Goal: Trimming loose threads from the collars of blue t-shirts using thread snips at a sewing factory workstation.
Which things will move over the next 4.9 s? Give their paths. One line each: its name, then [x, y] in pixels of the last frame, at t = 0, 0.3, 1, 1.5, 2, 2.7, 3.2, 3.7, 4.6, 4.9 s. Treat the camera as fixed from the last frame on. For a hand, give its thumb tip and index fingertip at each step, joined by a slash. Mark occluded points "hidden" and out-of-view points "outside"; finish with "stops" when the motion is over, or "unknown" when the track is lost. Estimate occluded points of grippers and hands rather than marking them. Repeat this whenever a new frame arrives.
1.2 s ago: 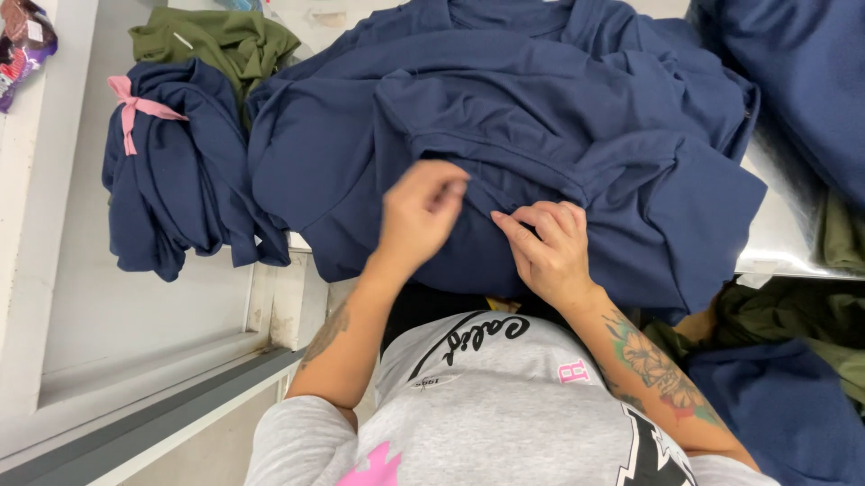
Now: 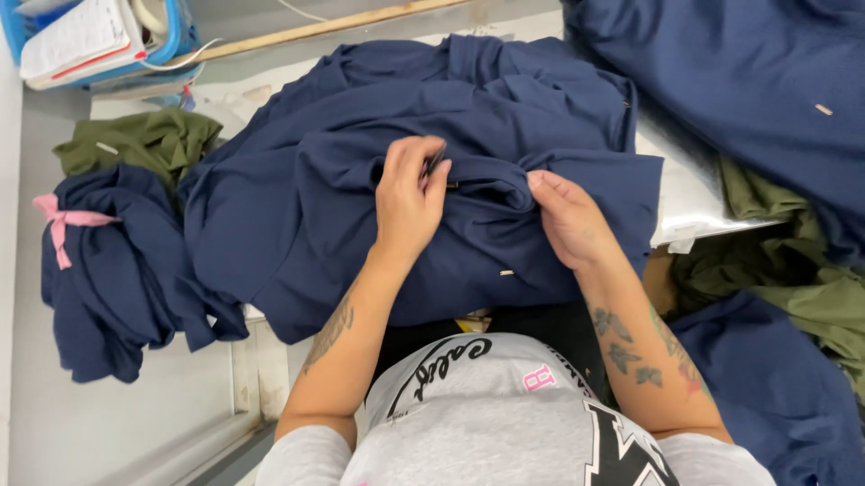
metal thread snips: [431, 166] [496, 241] [470, 209] [472, 210] [477, 211] [470, 204] [446, 202] [454, 198] [468, 192] [462, 201]
left hand: [446, 164]/[447, 155] [502, 241]/[501, 228] [470, 221]/[464, 202] [472, 220]/[465, 207] [476, 221]/[469, 207] [487, 205]/[491, 181] [473, 200]/[473, 185] [463, 183]/[464, 182] [451, 198]/[470, 184] [451, 203]/[466, 186]
right hand: [531, 182]/[517, 183] [525, 183]/[513, 190] [506, 196]/[504, 210] [504, 197]/[502, 211] [504, 194]/[501, 207] [509, 180]/[500, 188] [487, 196]/[488, 184] [487, 199]/[488, 192] stops

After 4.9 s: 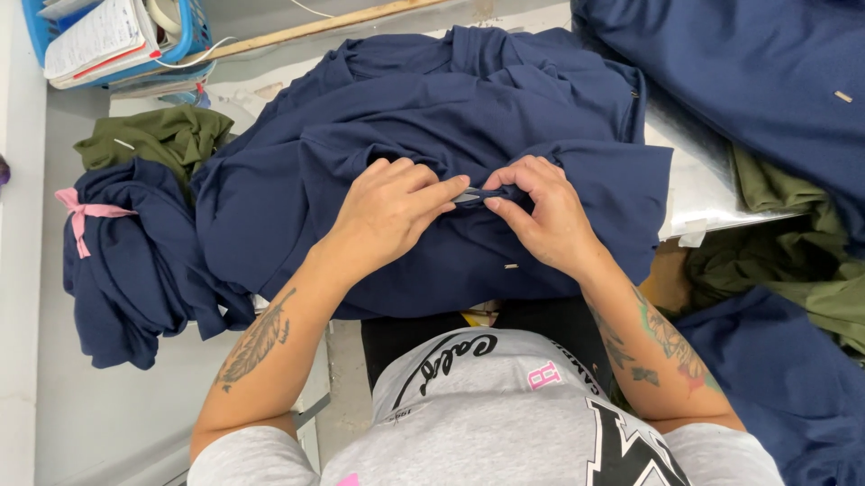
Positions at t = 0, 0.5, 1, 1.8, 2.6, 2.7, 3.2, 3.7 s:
metal thread snips: [464, 198] [470, 198] [466, 179] [453, 169] [321, 139] [318, 156] [459, 190] [459, 213]
left hand: [452, 200]/[468, 183] [455, 200]/[474, 184] [454, 189]/[465, 177] [469, 178]/[477, 183] [349, 132]/[355, 108] [347, 146]/[351, 124] [470, 198]/[478, 156] [434, 204]/[454, 196]
right hand: [489, 200]/[487, 188] [488, 201]/[486, 190] [491, 197]/[490, 184] [523, 198]/[513, 170] [548, 189]/[542, 161] [549, 189]/[540, 160] [485, 204]/[495, 172] [480, 198]/[477, 195]

